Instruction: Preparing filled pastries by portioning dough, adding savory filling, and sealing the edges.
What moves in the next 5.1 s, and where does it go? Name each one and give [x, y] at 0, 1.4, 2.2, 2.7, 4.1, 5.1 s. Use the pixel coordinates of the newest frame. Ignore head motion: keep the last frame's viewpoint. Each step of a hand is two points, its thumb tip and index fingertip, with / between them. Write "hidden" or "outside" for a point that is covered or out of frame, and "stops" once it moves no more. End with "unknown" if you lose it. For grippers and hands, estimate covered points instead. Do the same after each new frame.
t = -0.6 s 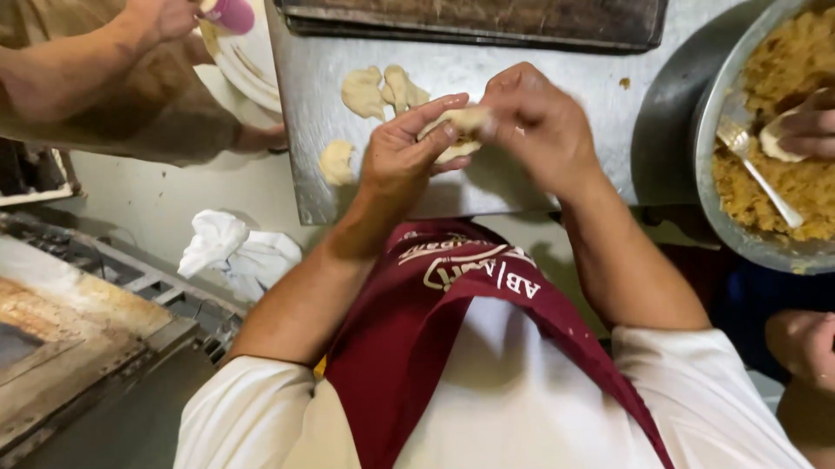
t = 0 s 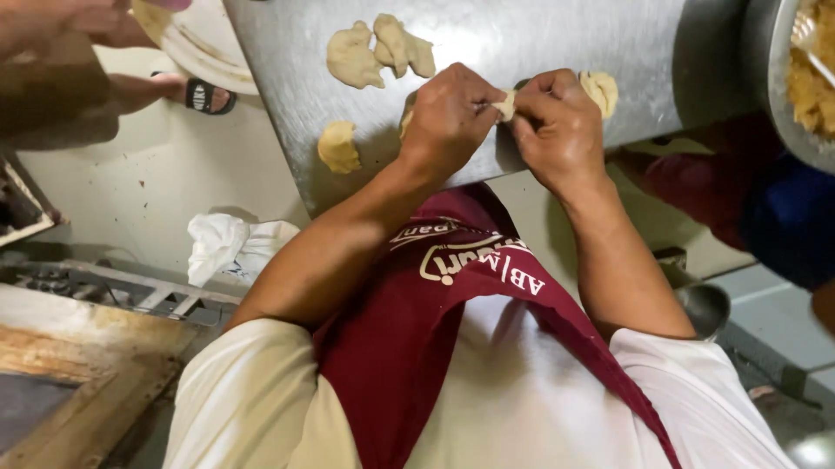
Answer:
filled dough round: [505, 106] outside hidden hidden hidden outside
pale dough piece: [598, 92] [598, 92] [574, 116] [571, 110] [598, 135] [599, 48]
metal fork: [815, 55] [815, 55] [815, 55] [815, 55] [794, 57] outside
left hand: [497, 102]/[501, 99] [340, 70]/[341, 34] [554, 161]/[576, 136] [560, 174]/[588, 150] [583, 149]/[584, 133] [607, 17]/[597, 28]
right hand: [519, 112]/[514, 100] outside [631, 96]/[631, 71] [689, 57]/[649, 45] outside outside

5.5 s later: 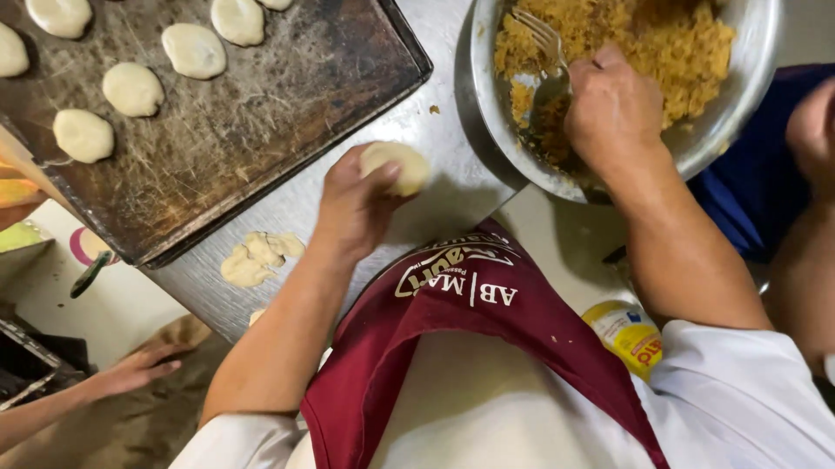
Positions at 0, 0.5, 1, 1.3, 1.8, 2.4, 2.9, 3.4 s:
pale dough piece: [395, 168] [499, 51] [519, 70] [557, 81] [509, 151] [399, 214] [410, 207] [398, 223]
metal fork: [558, 55] [575, 90] [593, 127] [582, 104] [619, 99] stops
left hand: [402, 164]/[393, 141] [488, 57]/[482, 28] [517, 61]/[513, 52] [571, 82]/[554, 56] [509, 165]/[506, 121] [403, 224]/[395, 202] [409, 220]/[403, 202] [373, 241]/[335, 202]
right hand: [601, 95]/[590, 89] [572, 130]/[564, 124] [635, 158]/[633, 139] [672, 145]/[659, 131] [536, 133]/[529, 137] [412, 208]/[403, 204] [427, 204]/[407, 177] [385, 190]/[377, 181]

